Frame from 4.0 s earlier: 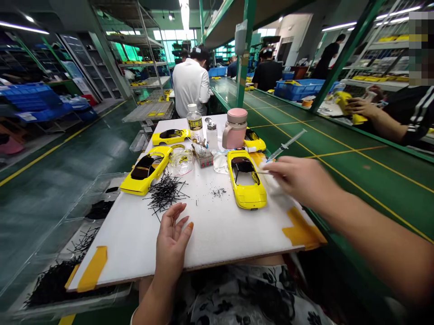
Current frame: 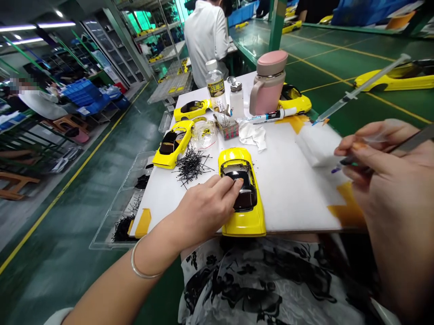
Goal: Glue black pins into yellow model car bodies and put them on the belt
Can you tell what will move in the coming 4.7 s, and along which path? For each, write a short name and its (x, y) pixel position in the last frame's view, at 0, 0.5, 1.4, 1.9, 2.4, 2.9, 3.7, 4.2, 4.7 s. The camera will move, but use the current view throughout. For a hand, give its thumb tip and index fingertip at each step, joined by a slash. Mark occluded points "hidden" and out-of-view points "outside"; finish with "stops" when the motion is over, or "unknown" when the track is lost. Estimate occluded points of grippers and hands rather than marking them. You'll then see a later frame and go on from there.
metal tweezers: (407, 146) (402, 180) (383, 203) (310, 207) (281, 202) (299, 194) (321, 185) (361, 154) (341, 166)
syringe with purple needle: (376, 149) (386, 177) (340, 214) (277, 214) (261, 208) (280, 205) (297, 202) (317, 181) (301, 186)
left hand: (230, 200)/(241, 183) (229, 199)/(248, 186) (223, 186)/(226, 162) (208, 168)/(201, 163) (208, 169)/(206, 161) (207, 168)/(207, 163) (204, 167)/(205, 163) (203, 167)/(204, 164) (204, 167)/(202, 169)
right hand: (343, 149)/(359, 136) outside/(368, 195) (383, 180)/(358, 212) (276, 195)/(267, 210) (254, 193)/(246, 207) (274, 186)/(270, 200) (287, 180)/(285, 193) (314, 157)/(310, 176) (310, 160)/(307, 180)

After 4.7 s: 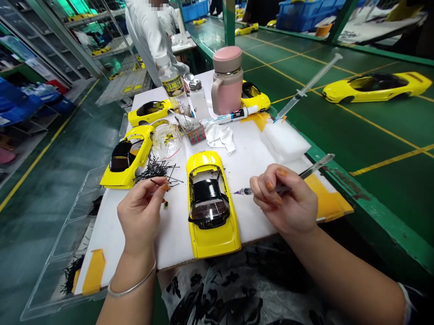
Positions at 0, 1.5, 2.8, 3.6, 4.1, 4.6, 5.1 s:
metal tweezers: (305, 173) hidden (241, 249) (247, 250) (244, 248) (256, 218) (294, 162)
syringe with purple needle: (271, 190) (319, 129) stops
left hand: (166, 184)/(165, 186) (207, 270)/(216, 241) (178, 225)/(167, 204) (197, 221)/(186, 185) (198, 220)/(186, 185) (197, 220)/(182, 186) (200, 216)/(183, 186)
right hand: (275, 168)/(275, 191) (254, 247)/(246, 239) (225, 226)/(220, 229) (236, 228)/(225, 225) (234, 225)/(226, 221) (248, 208)/(235, 211) (260, 167)/(261, 166)

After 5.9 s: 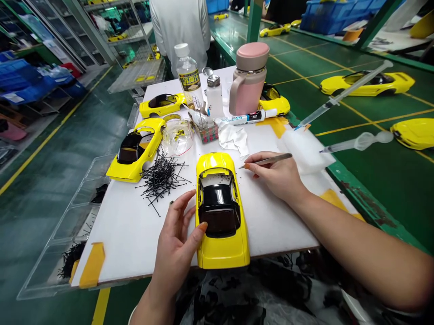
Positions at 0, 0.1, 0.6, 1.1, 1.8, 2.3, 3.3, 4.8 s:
metal tweezers: (267, 161) (266, 160) (266, 161) (269, 166) (267, 168) (273, 167) (272, 196) (290, 223)
right hand: (244, 164)/(244, 164) (245, 163)/(244, 163) (245, 164)/(244, 164) (246, 170)/(246, 171) (246, 173)/(245, 174) (247, 173)/(248, 173) (249, 200)/(244, 207) (261, 219)/(258, 221)

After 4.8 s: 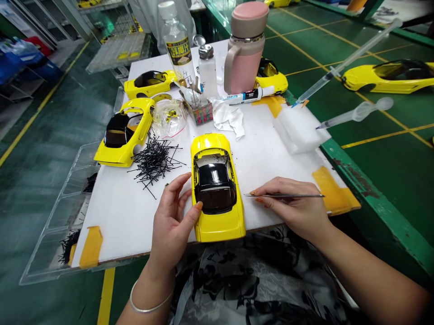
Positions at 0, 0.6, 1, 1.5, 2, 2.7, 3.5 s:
metal tweezers: (285, 196) (281, 225) (273, 227) (271, 227) (274, 205) (255, 209) (257, 206)
right hand: (256, 195)/(254, 197) (263, 202)/(245, 203) (257, 200)/(239, 204) (254, 203)/(243, 203) (260, 190)/(247, 185) (256, 195)/(240, 183) (257, 195)/(237, 185)

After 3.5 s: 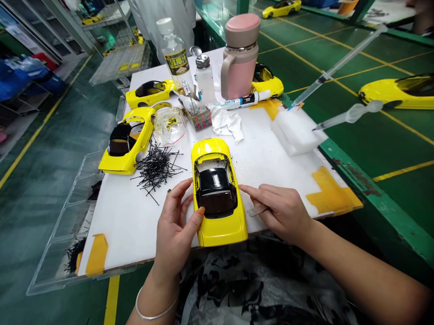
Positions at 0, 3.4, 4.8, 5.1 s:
yellow model car body: (401, 92) (311, 195) (226, 189) (226, 189)
metal tweezers: (258, 209) (390, 136) hidden (376, 115)
left hand: (203, 207)/(191, 182) (250, 283)/(232, 230) (173, 168)/(177, 169) (174, 168)/(179, 171)
right hand: (258, 199)/(238, 189) (300, 167)/(308, 154) unknown

